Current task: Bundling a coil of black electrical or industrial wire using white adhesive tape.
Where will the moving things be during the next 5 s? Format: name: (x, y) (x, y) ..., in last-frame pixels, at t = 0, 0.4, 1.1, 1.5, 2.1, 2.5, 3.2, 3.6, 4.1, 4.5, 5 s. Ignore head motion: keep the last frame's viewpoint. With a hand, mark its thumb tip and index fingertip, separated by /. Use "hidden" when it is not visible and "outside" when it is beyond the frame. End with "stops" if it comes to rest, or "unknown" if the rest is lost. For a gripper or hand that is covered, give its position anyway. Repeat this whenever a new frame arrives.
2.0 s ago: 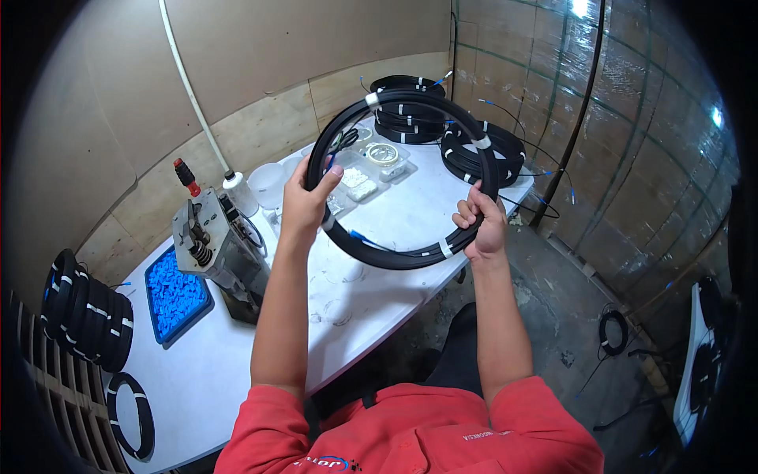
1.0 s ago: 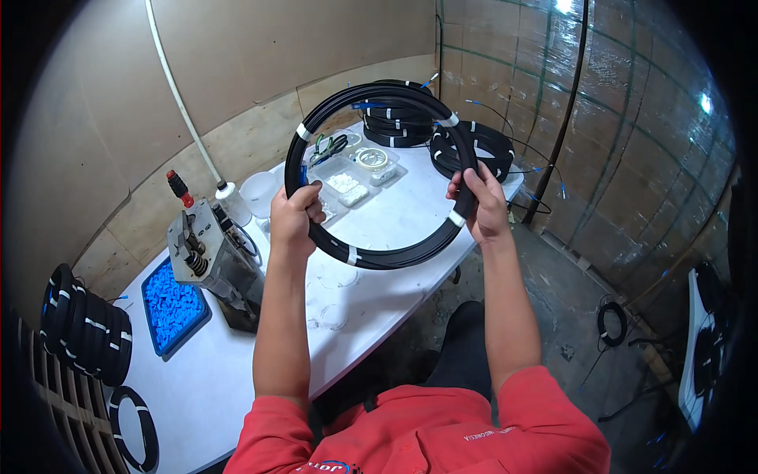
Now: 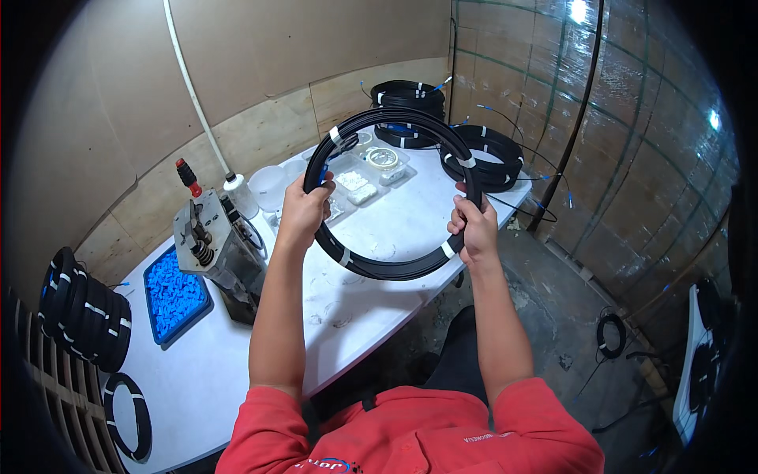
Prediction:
black cable coil with white tape: (393, 193) (399, 194) (396, 199) (400, 192) (393, 182) (386, 200) (384, 200) (383, 199) (376, 236) (376, 239) (386, 212)
left hand: (332, 184)/(332, 178) (339, 187)/(339, 179) (339, 184)/(337, 178) (342, 184)/(336, 177) (335, 207)/(330, 208) (324, 197)/(321, 196) (321, 192)/(319, 192) (320, 193)/(321, 191) (342, 186)/(339, 168) (356, 197)/(349, 175) (349, 185)/(311, 153)
right hand: (457, 197)/(456, 187) (462, 196)/(460, 191) (460, 203)/(462, 210) (465, 204)/(468, 210) (468, 199)/(464, 188) (460, 193)/(454, 185) (447, 198)/(452, 193) (448, 195)/(451, 194) (432, 213)/(435, 195) (432, 213)/(433, 197) (449, 202)/(450, 192)

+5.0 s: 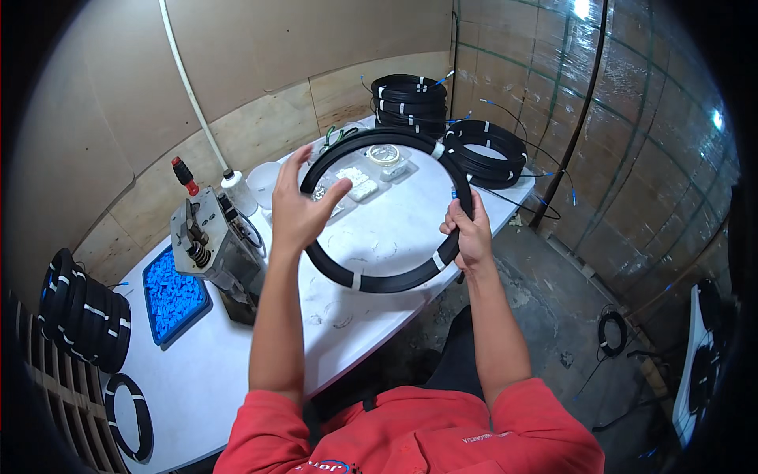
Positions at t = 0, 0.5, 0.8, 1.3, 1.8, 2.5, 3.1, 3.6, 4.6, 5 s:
black cable coil with white tape: (386, 210) (379, 164) (381, 184) (381, 188) (381, 190) (381, 194) (380, 195) (379, 196) (402, 158) (400, 162)
left hand: (348, 183)/(309, 150) (330, 212)/(329, 219) (312, 197)/(313, 200) (311, 191)/(312, 193) (312, 187)/(314, 189) (319, 186)/(317, 188) (317, 184)/(316, 188) (318, 186)/(316, 186) (346, 214)/(341, 195) (350, 213)/(345, 206)
right hand: (451, 200)/(452, 189) (447, 205)/(451, 194) (449, 168)/(447, 161) (439, 187)/(442, 177) (446, 182)/(443, 181) (440, 192)/(441, 187) (452, 196)/(450, 190) (445, 205)/(446, 182) (468, 180)/(464, 189) (471, 186)/(467, 190)

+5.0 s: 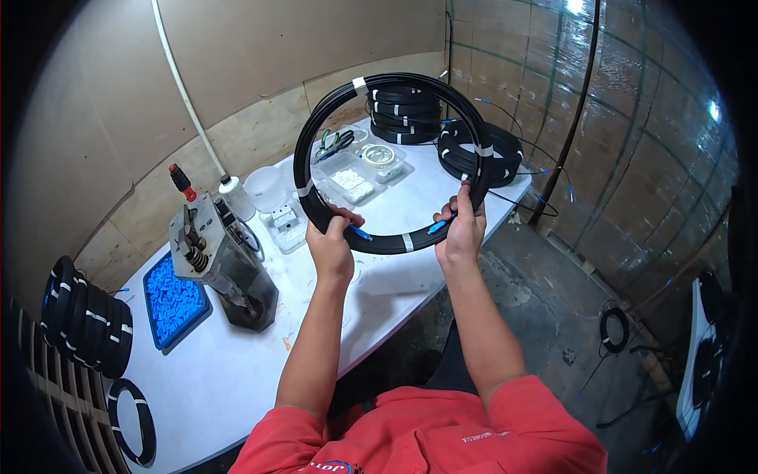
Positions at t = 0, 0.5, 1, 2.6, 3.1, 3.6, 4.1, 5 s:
black cable coil with white tape: (393, 164) (380, 163) (384, 201) (384, 183) (386, 198) (381, 216) (377, 220) (384, 221)
left hand: (344, 216)/(339, 209) (301, 182)/(299, 200) (315, 180)/(314, 190) (393, 162)/(383, 165) (303, 205)/(309, 205) (298, 210)/(310, 208) (302, 201)/(312, 201) (329, 178)/(323, 155)
right hand: (465, 186)/(461, 190) (447, 200)/(452, 183) (458, 189)/(450, 175) (377, 234)/(403, 201) (499, 182)/(474, 172) (450, 178)/(440, 179) (434, 191)/(436, 191) (451, 190)/(441, 191)

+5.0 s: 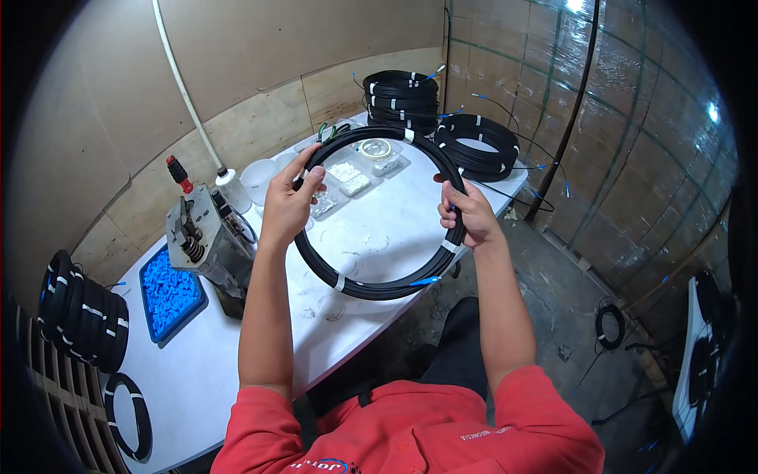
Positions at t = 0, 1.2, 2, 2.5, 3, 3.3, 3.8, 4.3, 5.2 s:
black cable coil with white tape: (379, 212) (376, 213) (380, 161) (373, 174) (371, 175) (377, 179) (380, 178) (382, 147) (360, 175)
left hand: (324, 168)/(319, 146) (322, 176)/(305, 134) (336, 218)/(323, 209) (311, 198)/(306, 194) (307, 197)/(304, 192) (310, 196)/(306, 189) (314, 185)/(307, 176) (348, 199)/(342, 195) (303, 190)/(296, 191)
right hand: (446, 181)/(436, 183) (448, 181)/(433, 178) (450, 190)/(446, 175) (464, 166)/(452, 154) (460, 171)/(453, 163) (466, 172)/(450, 170) (466, 180)/(452, 182) (454, 200)/(434, 200) (433, 170)/(427, 167)

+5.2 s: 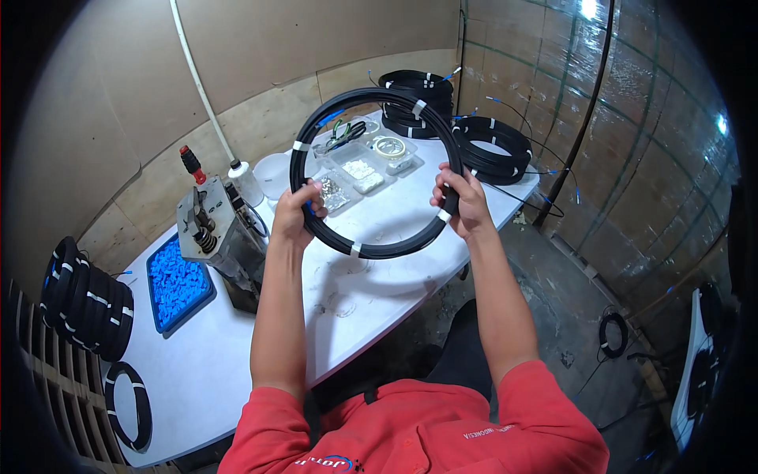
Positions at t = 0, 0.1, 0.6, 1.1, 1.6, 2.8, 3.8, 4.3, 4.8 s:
black cable coil with white tape: (377, 173) (379, 175) (389, 178) (386, 185) (384, 189) (385, 178) (377, 194) (377, 202) (384, 172)
left hand: (319, 185)/(312, 187) (327, 197)/(321, 188) (336, 200)/(328, 192) (328, 202)/(324, 196) (328, 204)/(318, 200) (325, 197)/(323, 211) (315, 190)/(315, 191) (314, 204)/(314, 211) (323, 219)/(327, 199)
right hand: (449, 171)/(443, 168) (447, 182)/(446, 172) (456, 199)/(458, 187) (454, 206)/(456, 194) (451, 204)/(451, 196) (479, 194)/(458, 180) (455, 185)/(450, 190) (447, 188)/(446, 175) (464, 200)/(456, 207)

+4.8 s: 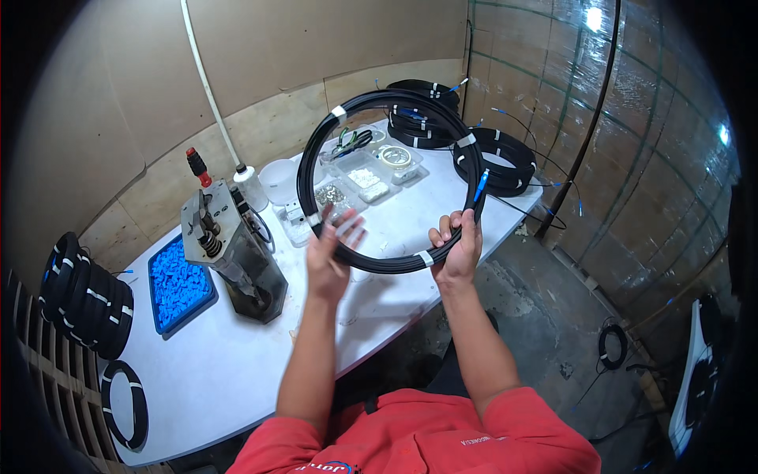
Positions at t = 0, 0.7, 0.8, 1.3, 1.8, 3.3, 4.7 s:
black cable coil with white tape: (391, 181) (386, 216) (386, 220) (383, 232) (373, 202) (377, 244) (221, 308)
left hand: (329, 226)/(333, 206) (316, 230)/(318, 208) (313, 224)/(318, 206) (308, 207)/(310, 190) (309, 226)/(314, 245) (306, 217)/(310, 214) (164, 348)/(172, 362)
right hand: (469, 211)/(461, 218) (482, 184)/(461, 170) (475, 188)/(460, 172) (471, 194)/(449, 191) (451, 201)/(446, 212) (437, 208)/(431, 200) (299, 257)/(297, 261)

